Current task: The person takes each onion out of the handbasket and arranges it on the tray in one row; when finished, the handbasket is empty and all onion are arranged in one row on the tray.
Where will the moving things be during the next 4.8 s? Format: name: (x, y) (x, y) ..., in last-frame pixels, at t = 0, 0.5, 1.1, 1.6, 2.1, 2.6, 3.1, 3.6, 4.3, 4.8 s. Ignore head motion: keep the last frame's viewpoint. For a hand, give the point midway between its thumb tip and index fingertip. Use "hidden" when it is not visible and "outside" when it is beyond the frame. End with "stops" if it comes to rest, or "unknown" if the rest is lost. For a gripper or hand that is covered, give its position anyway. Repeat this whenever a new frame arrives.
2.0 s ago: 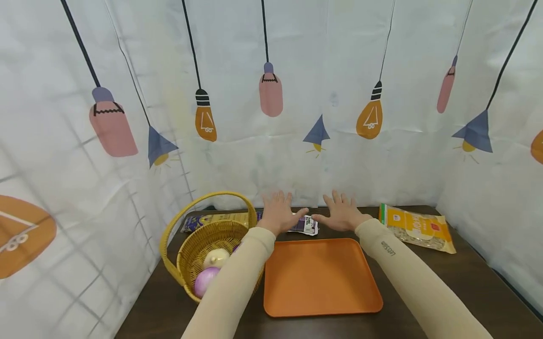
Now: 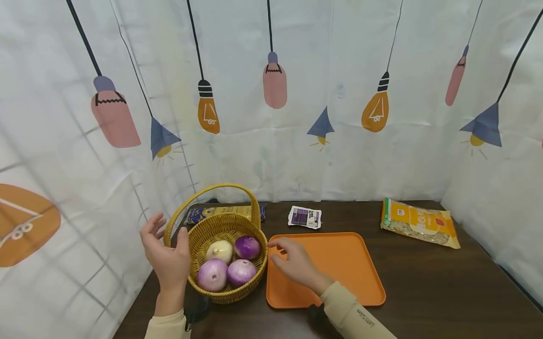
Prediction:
purple onion: (242, 272) (242, 272) (242, 272) (239, 273) (238, 274) (236, 275) (238, 267) (246, 261) (264, 256) (275, 252)
left hand: (158, 223) (174, 249) (179, 259) (178, 261) stops
right hand: (259, 254) (240, 260) (226, 263) (224, 277) (224, 279) (223, 279) (221, 271) (230, 262) (253, 256) (264, 253)

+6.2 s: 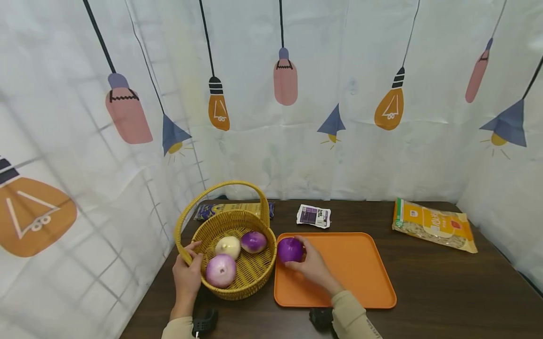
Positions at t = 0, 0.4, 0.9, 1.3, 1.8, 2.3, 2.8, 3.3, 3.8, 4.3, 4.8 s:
right hand: (282, 253) (280, 255) (281, 253) (283, 252) (284, 252) (292, 238) (268, 244) (238, 247) (215, 255) (215, 261) (214, 269)

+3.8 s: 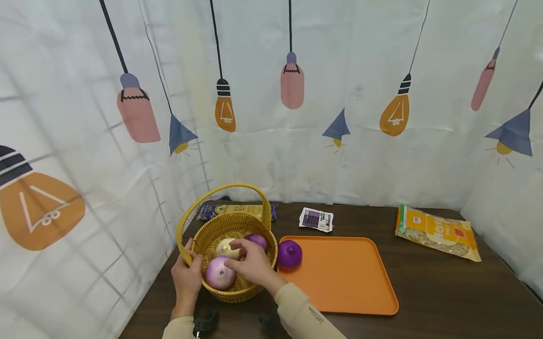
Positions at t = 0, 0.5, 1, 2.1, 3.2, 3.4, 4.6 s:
purple onion: (221, 272) (221, 272) (222, 274) (228, 278) (227, 276) (227, 275) (256, 258)
right hand: (217, 255) (216, 261) (216, 269) (215, 267) (212, 276) (212, 273) (243, 258)

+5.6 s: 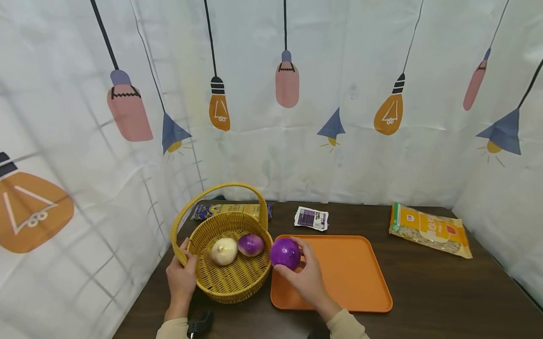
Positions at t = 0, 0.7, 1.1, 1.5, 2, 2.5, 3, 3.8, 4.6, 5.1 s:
purple onion: (285, 254) (307, 254) (315, 254) stops
right hand: (275, 254) (298, 252) (310, 253) (308, 256) (307, 257) (306, 255) (309, 255) (310, 255) (310, 248) (271, 254)

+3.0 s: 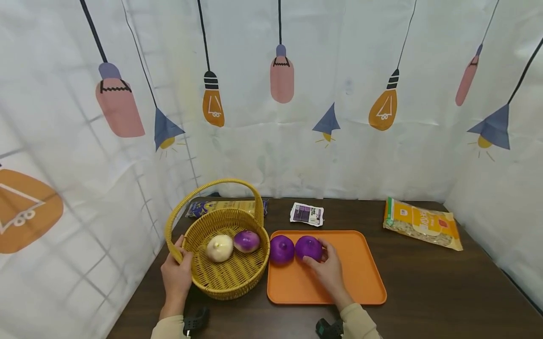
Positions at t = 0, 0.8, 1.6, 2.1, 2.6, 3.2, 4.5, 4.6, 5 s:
right hand: (304, 251) (305, 250) (306, 244) (267, 250) (237, 253) (221, 250) (200, 248) (200, 248) (198, 253)

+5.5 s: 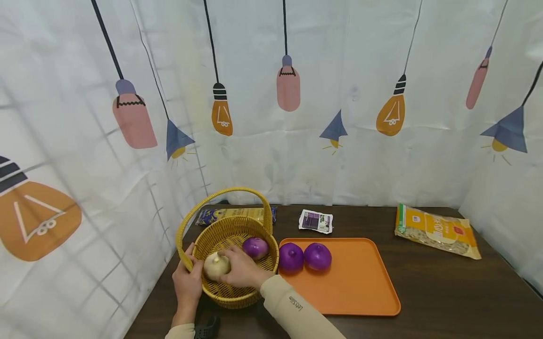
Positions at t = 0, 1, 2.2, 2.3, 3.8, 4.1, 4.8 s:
white onion: (217, 266) (218, 277) (234, 268) (237, 269) (294, 272) (302, 272) (326, 266)
right hand: (207, 270) (206, 280) (217, 269) (220, 270) (281, 274) (291, 274) (317, 266)

